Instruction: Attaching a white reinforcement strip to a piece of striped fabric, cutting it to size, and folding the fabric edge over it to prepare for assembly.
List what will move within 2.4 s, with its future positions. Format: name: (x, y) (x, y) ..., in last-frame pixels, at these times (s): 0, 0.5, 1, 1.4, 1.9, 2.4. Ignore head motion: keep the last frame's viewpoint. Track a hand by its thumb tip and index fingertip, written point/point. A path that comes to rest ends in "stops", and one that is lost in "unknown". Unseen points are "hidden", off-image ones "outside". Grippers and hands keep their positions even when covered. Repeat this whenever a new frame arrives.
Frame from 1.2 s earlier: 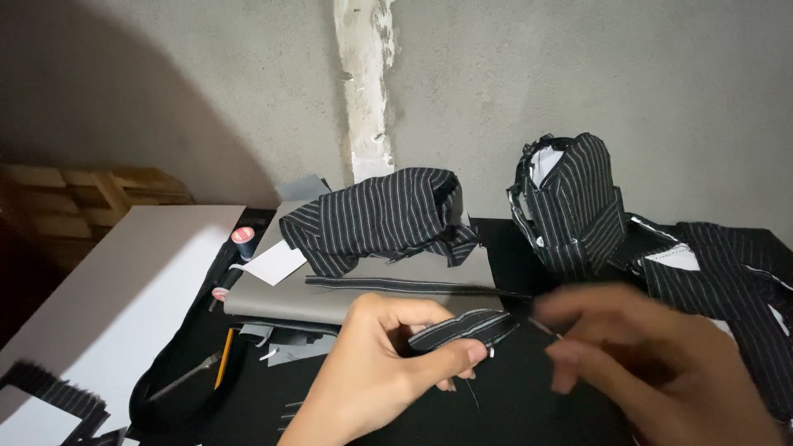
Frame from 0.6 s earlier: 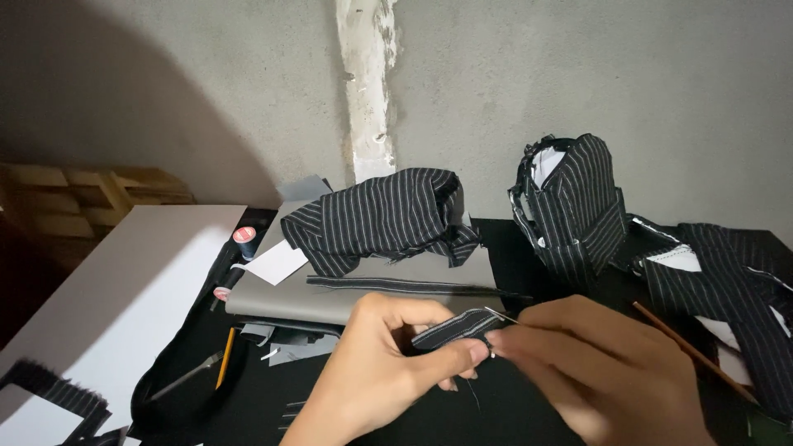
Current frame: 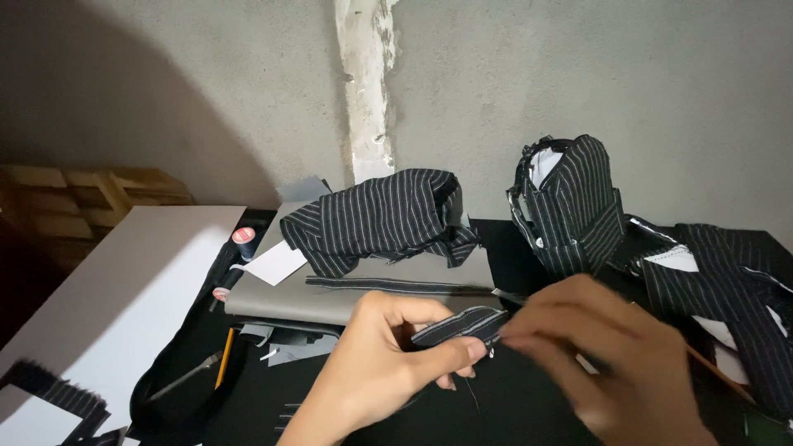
sewing needle with thread: hidden hidden (533, 345) (514, 341) (493, 335) (487, 330)
left hand: (484, 343)/(482, 360) (484, 338)/(486, 355) (485, 347)/(480, 364) (494, 366)/(487, 371) (489, 354)/(479, 377) (480, 356)/(473, 369)
right hand: (524, 335)/(505, 330) (620, 283)/(578, 248) (549, 345)/(537, 351) (504, 352)/(484, 337) (506, 340)/(492, 347) (503, 335)/(492, 338)

